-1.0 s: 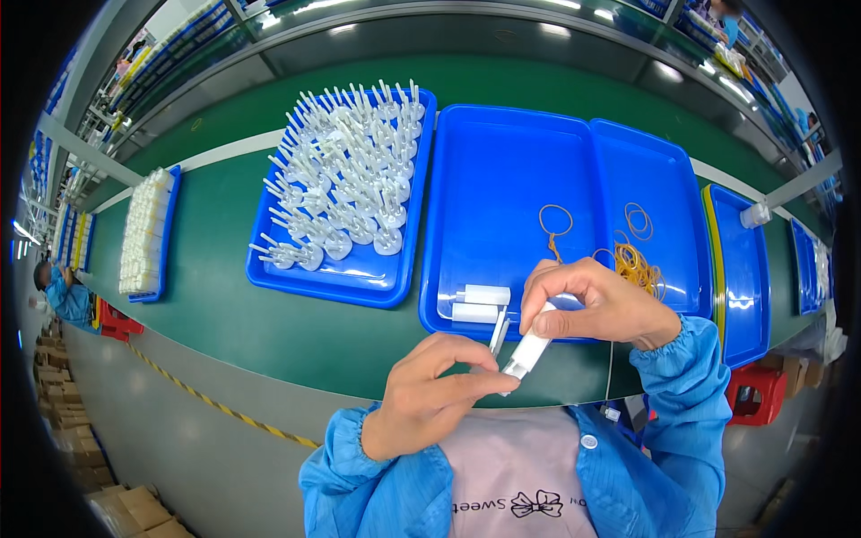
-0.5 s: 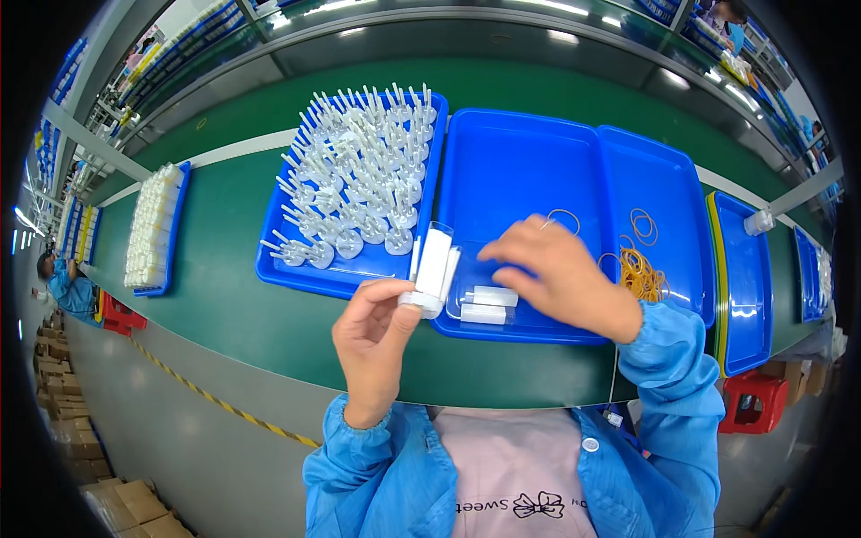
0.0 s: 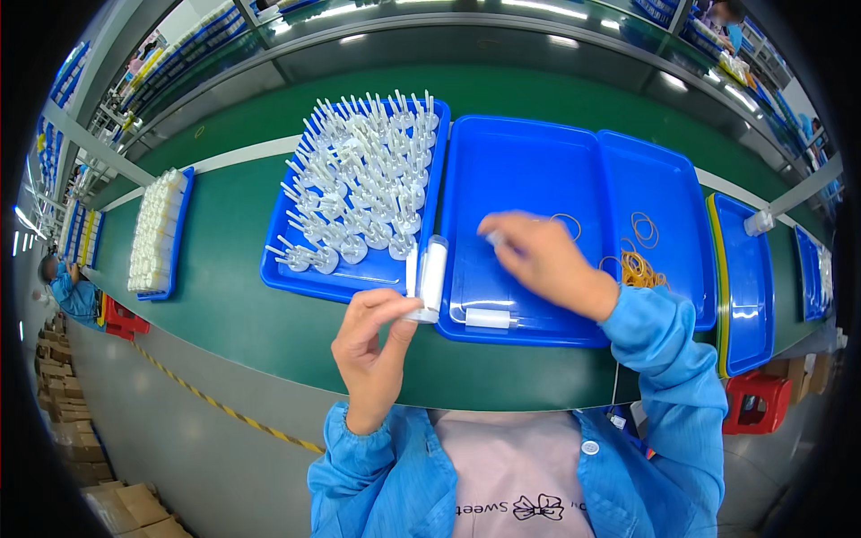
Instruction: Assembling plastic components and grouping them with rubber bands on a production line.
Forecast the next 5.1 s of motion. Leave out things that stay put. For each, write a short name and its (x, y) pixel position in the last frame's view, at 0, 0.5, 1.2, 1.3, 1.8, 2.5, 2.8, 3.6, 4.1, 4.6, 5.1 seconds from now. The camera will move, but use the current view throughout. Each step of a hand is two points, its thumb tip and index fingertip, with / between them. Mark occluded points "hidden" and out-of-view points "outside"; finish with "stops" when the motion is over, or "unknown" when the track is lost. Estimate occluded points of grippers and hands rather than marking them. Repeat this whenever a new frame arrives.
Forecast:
white pronged plastic base assembly: (426, 285) (481, 302) (465, 301) (454, 289) (396, 273) (501, 324) (504, 318) (476, 329) (471, 316) (483, 327) (466, 320)
white plastic segment: (495, 238) (499, 233) (473, 283) (457, 278) (398, 260) (488, 302) (491, 303) hidden hidden hidden hidden
white plastic segment: (487, 317) (487, 317) (487, 317) (487, 317) (475, 297) (539, 251) (528, 267) hidden hidden hidden hidden
yellow rubber band: (566, 227) (566, 227) (566, 227) (566, 227) (566, 227) (566, 227) (566, 227) (566, 227) (566, 227) (543, 273) (509, 332)
left hand: (417, 317)/(414, 300) (462, 328)/(473, 317) (449, 324)/(439, 304) (434, 316)/(423, 300) (388, 303)/(380, 284) (475, 357)/(496, 339) (478, 355)/(504, 339) (496, 323)/(510, 285) (515, 339)/(507, 305) (523, 331)/(506, 280) (453, 298)/(498, 278)
right hand: (497, 250)/(486, 233) (504, 212)/(496, 190) (473, 277)/(469, 252) (473, 273)/(473, 239) (503, 302)/(491, 285) (544, 220)/(536, 234) (527, 240)/(519, 250) (564, 214)/(569, 208) (562, 212)/(563, 204) (491, 321)/(496, 316) (555, 384)/(550, 365)

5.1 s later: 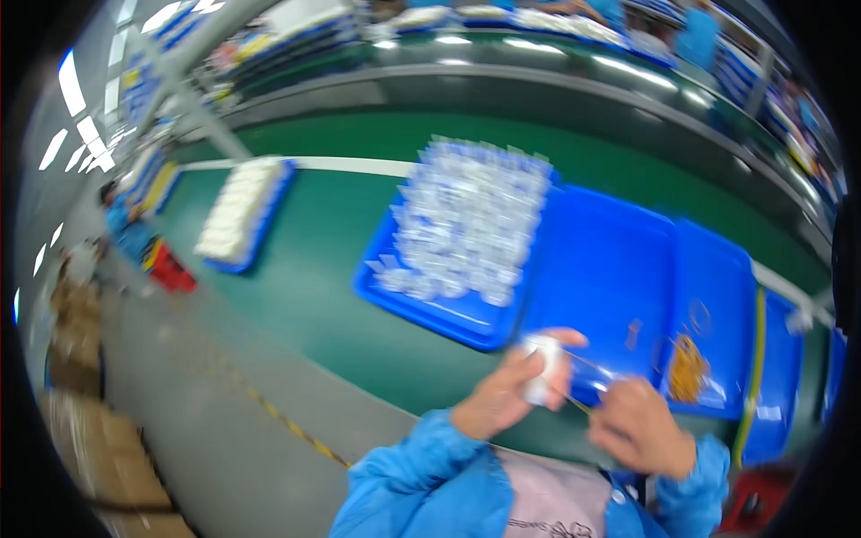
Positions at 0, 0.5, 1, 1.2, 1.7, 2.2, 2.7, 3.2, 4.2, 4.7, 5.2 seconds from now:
white pronged plastic base assembly: (541, 367) (570, 374) (594, 404) (611, 415) (784, 411) (786, 322) stops
left hand: (542, 345)/(578, 337) (581, 377)/(596, 343) (607, 411)/(615, 356) (608, 430)/(635, 370) (594, 385)/(599, 377) (599, 343)/(596, 339) (471, 395)/(474, 377) (451, 397)/(454, 386) (505, 435)/(504, 431) (528, 436)/(531, 432) (534, 442)/(533, 438)
right hand: (598, 439)/(599, 422) (627, 410)/(631, 344) (596, 419)/(599, 398) (595, 441)/(601, 414) (779, 417)/(794, 402) (789, 319)/(799, 308) (804, 334)/(811, 324) (639, 333)/(648, 318) (720, 326)/(721, 326) (669, 369)/(671, 363) (687, 350)/(689, 348)

